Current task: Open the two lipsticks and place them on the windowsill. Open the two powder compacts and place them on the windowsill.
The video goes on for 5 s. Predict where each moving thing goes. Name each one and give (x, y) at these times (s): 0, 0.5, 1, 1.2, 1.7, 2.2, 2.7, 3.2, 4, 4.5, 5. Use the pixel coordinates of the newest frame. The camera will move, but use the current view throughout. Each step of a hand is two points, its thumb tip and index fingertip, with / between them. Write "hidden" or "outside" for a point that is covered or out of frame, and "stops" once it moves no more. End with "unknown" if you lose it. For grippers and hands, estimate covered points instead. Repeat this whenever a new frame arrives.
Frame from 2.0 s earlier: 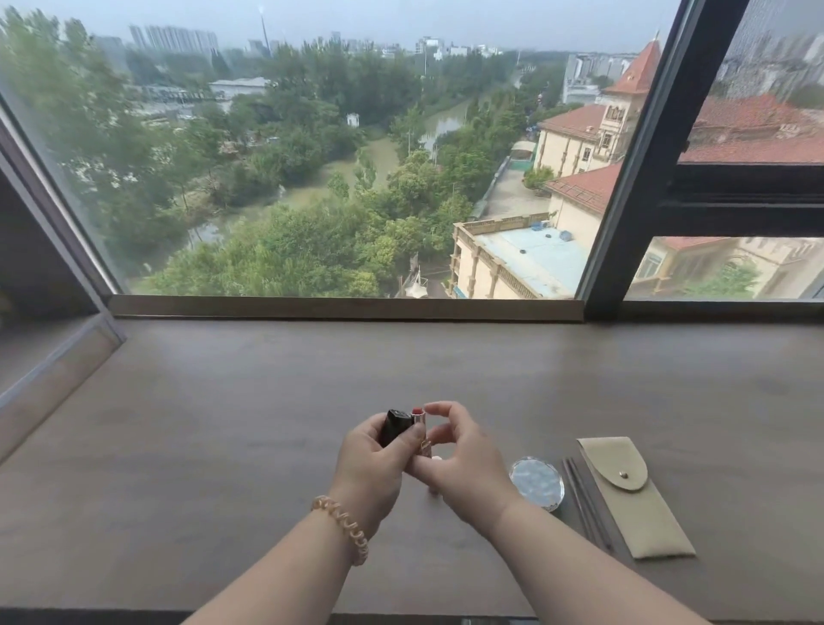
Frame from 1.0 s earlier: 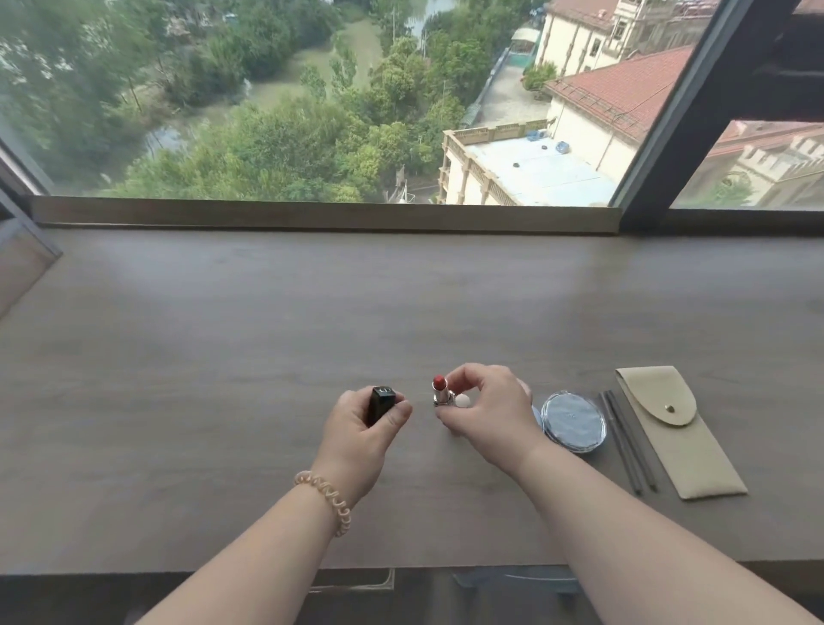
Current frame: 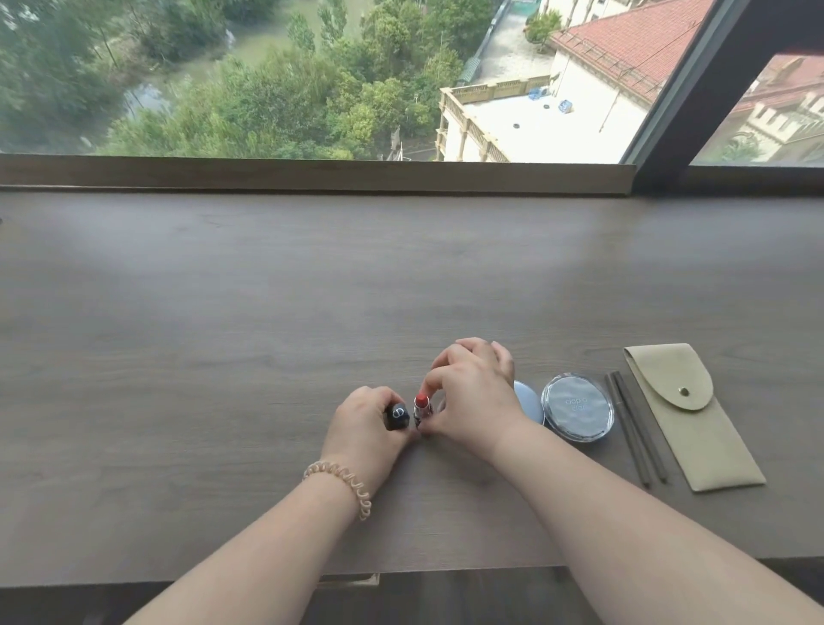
pink lip gloss tube: hidden hidden (463, 408) (490, 373) (695, 382) (594, 346) (546, 366) (526, 355) (446, 439) stops
lip gloss applicator cap: hidden hidden (484, 391) (541, 356) (586, 347) (648, 335) (594, 361) (627, 355) (473, 401) (452, 409) (452, 411)
left hand: (416, 421)/(403, 410) (413, 429)/(397, 392) (441, 419)/(408, 350) (505, 399)/(478, 345) (728, 351)/(688, 458) (679, 351)/(548, 374) (578, 351)/(532, 389) (517, 325)/(552, 368) (456, 445)/(453, 440) (453, 441)/(444, 439) (458, 445)/(430, 434)
right hand: (416, 402)/(420, 394) (417, 429)/(414, 368) (457, 404)/(470, 387) (508, 371)/(523, 362) (726, 242)/(692, 373) (615, 339)/(603, 333) (561, 370)/(575, 350) (610, 359)/(634, 351) (461, 414)/(473, 397) (444, 416)/(448, 400) (505, 444)/(498, 381)

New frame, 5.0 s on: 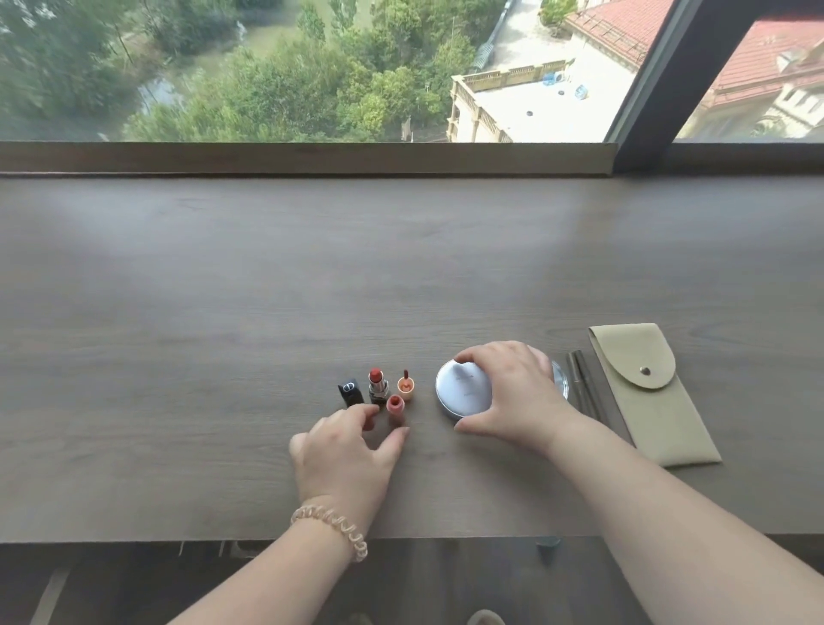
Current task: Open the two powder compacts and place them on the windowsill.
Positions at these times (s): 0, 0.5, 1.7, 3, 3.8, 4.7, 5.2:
matte silver powder compact: (463, 389) (530, 342) outside (545, 416) (574, 403) stops
shiny marbled powder compact: (559, 381) (559, 381) (559, 381) (559, 381) (546, 384) (689, 377) (594, 351)
left hand: (407, 418)/(382, 408) (471, 364)/(433, 284) (585, 330)/(617, 342) (473, 424)/(485, 399) (451, 421)/(434, 416) (693, 379)/(658, 336) (620, 369)/(597, 322)
right hand: (455, 419)/(453, 357) (497, 371)/(498, 312) (641, 276)/(556, 255) (535, 323)/(538, 309) (534, 409)/(535, 345) (677, 359)/(611, 316) (579, 353)/(553, 311)

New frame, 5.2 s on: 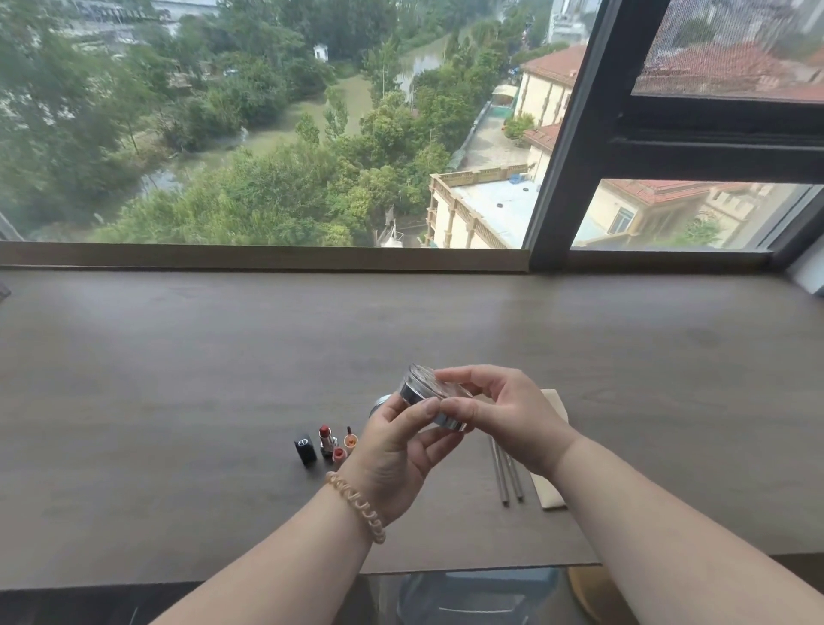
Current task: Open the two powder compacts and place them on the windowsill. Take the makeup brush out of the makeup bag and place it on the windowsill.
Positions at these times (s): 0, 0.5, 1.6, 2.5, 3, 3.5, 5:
shiny marbled powder compact: (433, 397) (431, 399) (453, 451) stops
brown makeup pencil: (514, 475) (514, 475) (514, 475) (514, 475) (514, 475) (499, 438) (771, 370)
left hand: (451, 408)/(455, 382) (435, 424)/(444, 390) (467, 477)/(446, 474) (448, 472)/(433, 467) (458, 464)/(460, 462) (469, 459)/(469, 458) (472, 406)/(456, 437)
right hand: (439, 401)/(433, 375) (453, 366)/(447, 362) (455, 375)/(459, 415) (510, 432)/(521, 445) (489, 463)/(516, 466) (488, 466)/(506, 471) (762, 352)/(745, 364)

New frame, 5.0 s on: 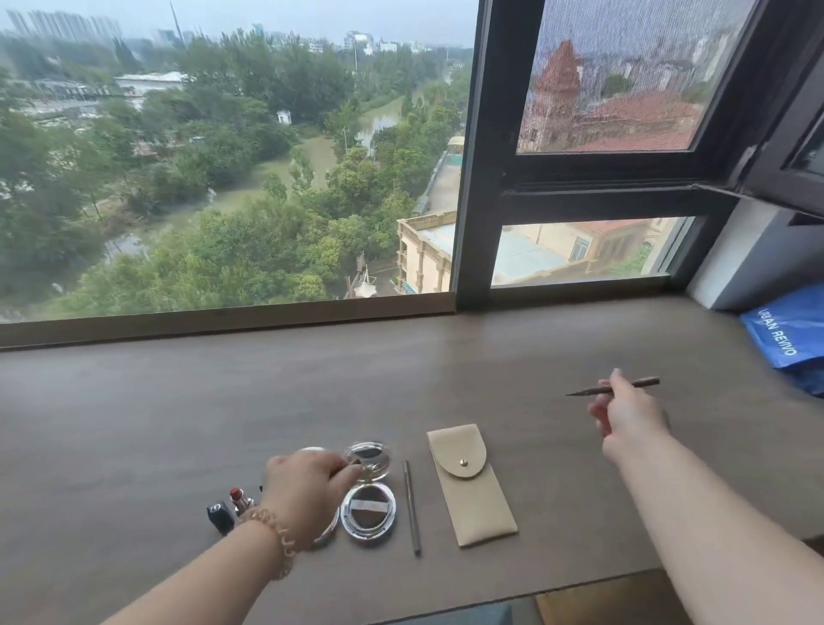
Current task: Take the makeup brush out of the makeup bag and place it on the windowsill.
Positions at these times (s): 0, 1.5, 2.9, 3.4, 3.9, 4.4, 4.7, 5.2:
brown makeup pencil: (614, 388) (433, 483) stops
brown makeup pencil: (412, 508) (407, 467) (419, 373) (602, 326) (450, 443) (419, 472) (428, 482) (428, 482)
left hand: (363, 450)/(349, 482) (409, 513)/(412, 502) (400, 402)/(392, 413) (301, 404)/(304, 425) (397, 476)/(398, 480) (395, 511)/(394, 519) (400, 499)/(396, 501) (409, 470)/(398, 468)
right hand: (615, 372)/(599, 384) (447, 507)/(448, 493) (415, 358)/(408, 378) (604, 309)/(587, 326) (433, 473)/(432, 422) (410, 535)/(414, 485) (415, 536)/(424, 493) (473, 536)/(481, 495)

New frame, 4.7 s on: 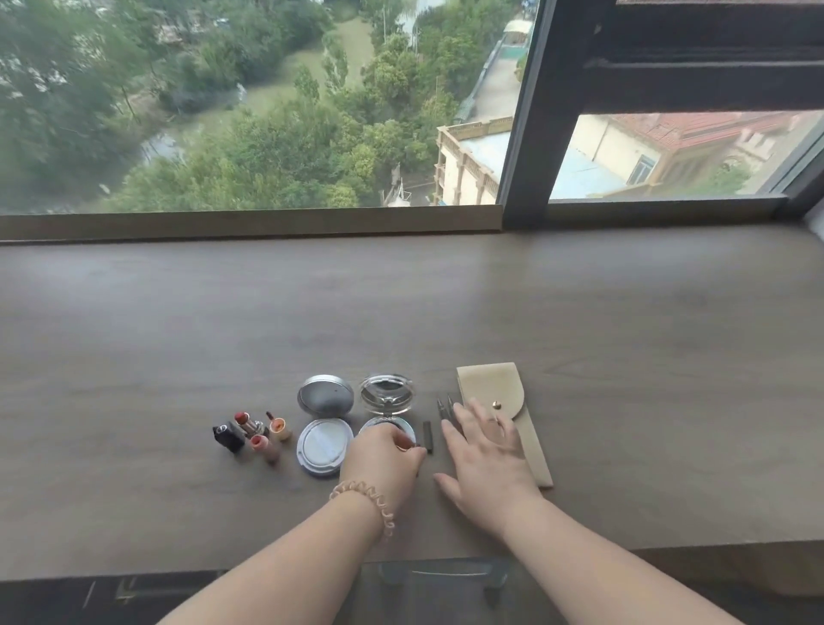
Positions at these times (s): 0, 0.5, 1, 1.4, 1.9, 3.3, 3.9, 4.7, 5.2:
beige makeup brush pouch: (503, 420) (503, 420) (505, 428) (507, 424) (503, 396) (574, 374) (560, 374) (539, 397) (528, 422)
bunch of makeup brushes: hidden hidden hidden hidden hidden (565, 296) (552, 295) (544, 290) (540, 310)
left hand: (422, 442)/(417, 444) (434, 412)/(421, 408) (425, 424)/(424, 419) (428, 440)/(428, 437) (503, 389)/(508, 370) (598, 374)/(587, 344) (584, 364)/(563, 336) (551, 383)/(544, 354) (546, 412)/(534, 379)
right hand: (436, 481)/(449, 434) (501, 487)/(514, 443) (491, 415)/(497, 373) (506, 405)/(509, 410) (507, 364)/(515, 376) (594, 229)/(590, 207) (544, 269)/(556, 271) (541, 284)/(548, 275) (555, 338)/(562, 331)

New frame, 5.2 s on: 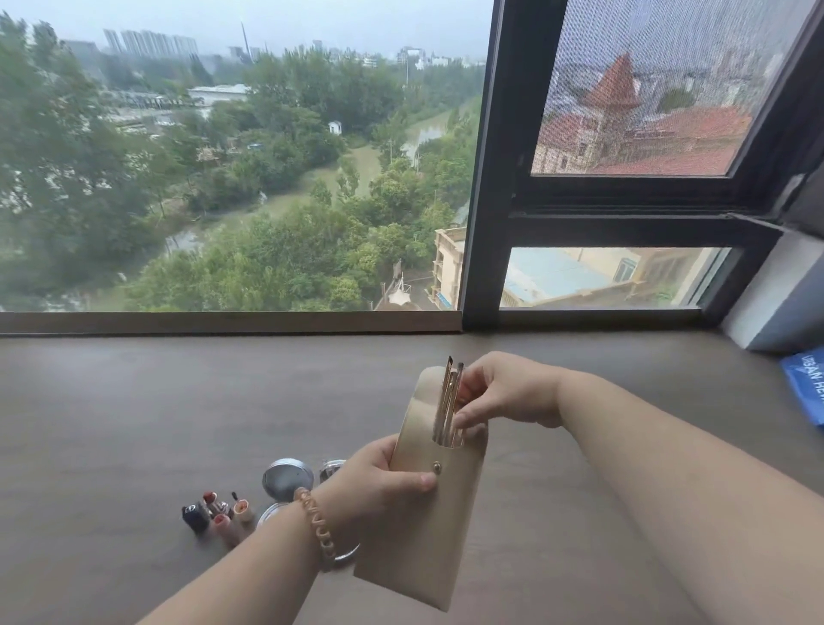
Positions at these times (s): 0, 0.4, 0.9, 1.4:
beige makeup brush pouch: (425, 494) (432, 509) (461, 551) (449, 545)
bunch of makeup brushes: (451, 405) (446, 419) (453, 489) (443, 488)
left hand: (439, 486)/(442, 461) (445, 501)/(447, 483) (453, 566)/(437, 549) (447, 565)/(423, 521)
right hand: (453, 427)/(461, 422) (469, 382)/(476, 387) (464, 475)/(471, 469) (462, 509)/(458, 477)

